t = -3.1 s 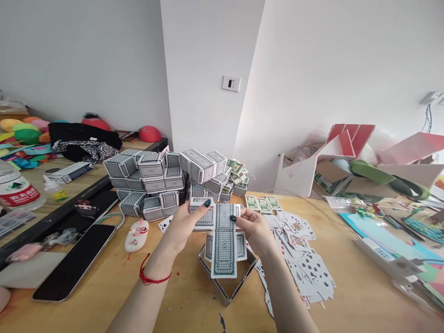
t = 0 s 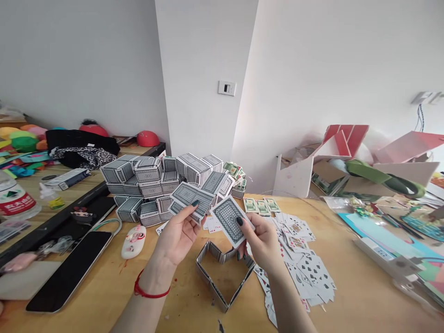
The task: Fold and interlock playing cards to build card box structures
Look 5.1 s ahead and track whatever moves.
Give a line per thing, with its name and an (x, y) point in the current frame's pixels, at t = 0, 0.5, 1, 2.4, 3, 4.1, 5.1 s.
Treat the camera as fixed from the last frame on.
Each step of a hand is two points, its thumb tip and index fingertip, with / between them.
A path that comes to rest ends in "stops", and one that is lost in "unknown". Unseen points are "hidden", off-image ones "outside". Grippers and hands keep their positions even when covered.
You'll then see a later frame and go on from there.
interlocked playing card assembly: (200, 198) (196, 195) (204, 200) (210, 212) (211, 213) (224, 217) (217, 222)
blue-backed playing card: (232, 220) (225, 224) (223, 220) (230, 221) (228, 221) hidden hidden
left hand: (196, 208)/(194, 202) (201, 207)/(198, 200) (209, 211)/(206, 198) (203, 213)/(193, 197) (205, 213)/(196, 200) (204, 220)/(205, 221) (211, 221)/(211, 212)
right hand: (241, 220)/(241, 232) (234, 222)/(237, 237) (234, 219)/(235, 234) (236, 219)/(241, 230) (233, 219)/(237, 230) (255, 207)/(241, 200) (237, 218)/(239, 224)

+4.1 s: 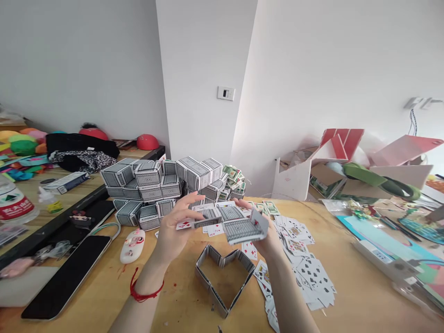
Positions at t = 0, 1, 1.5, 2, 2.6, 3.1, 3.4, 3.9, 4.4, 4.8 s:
interlocked playing card assembly: (223, 220) (217, 226) (214, 226) (213, 227) (215, 227) (213, 227) (213, 228) (212, 228) (213, 227) (219, 214)
left hand: (203, 223)/(205, 224) (210, 224)/(211, 216) (206, 222)/(206, 221) (206, 223)/(206, 222) (206, 223)/(196, 202) (206, 224)/(195, 207) (207, 225)/(197, 207) (206, 224)/(196, 207) (196, 214)/(199, 203) (183, 227)/(209, 204)
right hand: (254, 210)/(240, 203) (237, 222)/(239, 227) (240, 222)/(244, 231) (241, 225)/(247, 236) (240, 228)/(247, 239) (237, 227)/(242, 239) (236, 227)/(240, 240) (233, 227)/(240, 240) (238, 223)/(242, 235) (242, 214)/(245, 225)

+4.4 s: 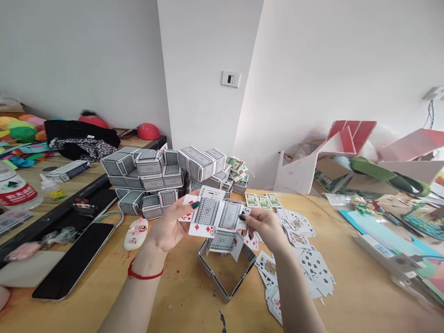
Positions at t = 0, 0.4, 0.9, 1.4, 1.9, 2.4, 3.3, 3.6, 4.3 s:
interlocked playing card assembly: (216, 218) (223, 206) (213, 203) (214, 207) (215, 208) (213, 207) (217, 209) (218, 212) (209, 213)
blue-backed playing card: (243, 217) (248, 208) (236, 212) (237, 215) (236, 218) (234, 216) hidden hidden hidden
left hand: (200, 205)/(202, 193) (186, 219)/(213, 196) (220, 209)/(213, 193) (220, 209)/(215, 193) (225, 213)/(218, 192) (223, 214)/(218, 193) (188, 189)/(202, 180) (200, 194)/(207, 184) (176, 197)/(199, 182)
right hand: (242, 215)/(246, 227) (246, 206)/(249, 218) (235, 209)/(237, 223) (239, 222)/(231, 226) (234, 217)/(237, 226) (235, 211)/(237, 225) (234, 217)/(230, 210) (232, 216)/(230, 214) (224, 219)/(223, 215)

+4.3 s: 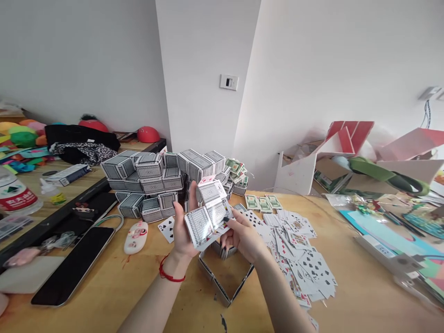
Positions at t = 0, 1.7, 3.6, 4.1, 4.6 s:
interlocked playing card assembly: (208, 216) (198, 214) (192, 211) (195, 213) (196, 212)
blue-backed playing card: hidden (239, 210) (232, 214) (230, 219) (228, 219)
left hand: (176, 200)/(199, 185) (198, 197)/(190, 197) (191, 199)/(175, 190) (195, 200)/(175, 189) (199, 201)/(180, 187)
right hand: (224, 222)/(222, 217) (249, 213)/(246, 217) (243, 226)/(246, 198) (244, 219)/(236, 208) (243, 217)/(235, 208)

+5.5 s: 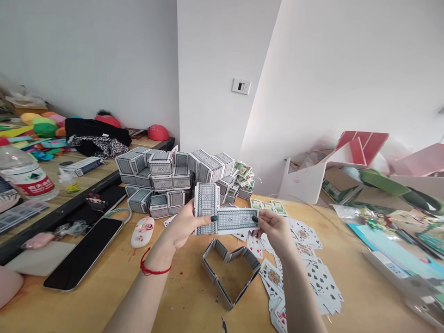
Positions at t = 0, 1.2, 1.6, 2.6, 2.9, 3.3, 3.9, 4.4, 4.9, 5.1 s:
interlocked playing card assembly: (209, 209) (210, 212) (210, 210) (211, 211) (212, 211) (214, 211) (202, 203) (208, 206) (202, 203) (206, 206)
blue-backed playing card: (238, 218) (235, 223) (235, 223) (234, 224) (237, 225) (239, 224) (287, 210) (238, 217) (232, 219) (235, 223)
left hand: (217, 218)/(215, 202) (220, 220)/(218, 203) (222, 221)/(219, 202) (222, 223)/(222, 205) (223, 223)/(222, 204) (224, 222)/(221, 206) (211, 210)/(208, 198) (216, 204)/(212, 195) (211, 199)/(207, 188) (215, 202)/(214, 195)
right hand: (254, 217)/(253, 218) (246, 221)/(249, 226) (249, 222)/(251, 228) (246, 223)/(249, 231) (248, 223)/(251, 231) (249, 220)/(255, 228) (292, 213)/(296, 219) (251, 222)/(253, 234) (239, 229)/(243, 240) (243, 223)/(248, 234)

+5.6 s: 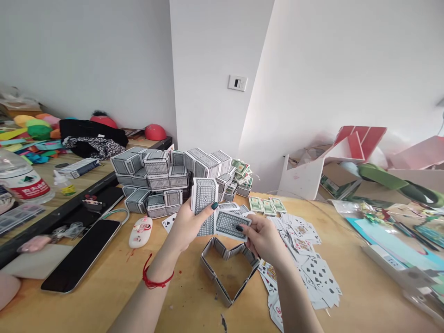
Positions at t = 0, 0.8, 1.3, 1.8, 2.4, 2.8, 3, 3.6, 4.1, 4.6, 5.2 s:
interlocked playing card assembly: (207, 206) (211, 208) (215, 211) (216, 211) (211, 209) (212, 210) (212, 211) (209, 209) (210, 210) (213, 210) (218, 214)
blue-backed playing card: (233, 225) (236, 229) (240, 234) (240, 235) (236, 230) (236, 233) (235, 230) (233, 225) (232, 227) (231, 230) (231, 231)
left hand: (215, 204)/(212, 192) (221, 217)/(218, 206) (224, 222)/(222, 209) (226, 223)/(222, 209) (221, 219)/(217, 206) (222, 220)/(219, 208) (223, 220)/(221, 208) (222, 217)/(217, 203) (224, 219)/(221, 208) (224, 220)/(221, 208) (230, 222)/(228, 212)
right hand: (239, 225)/(244, 233) (245, 232)/(248, 238) (249, 236)/(252, 241) (247, 236)/(249, 242) (243, 226)/(244, 236) (241, 226)/(241, 237) (239, 225)/(238, 235) (243, 226)/(249, 239) (240, 227)/(246, 240) (237, 229)/(242, 243) (235, 232)/(238, 245)

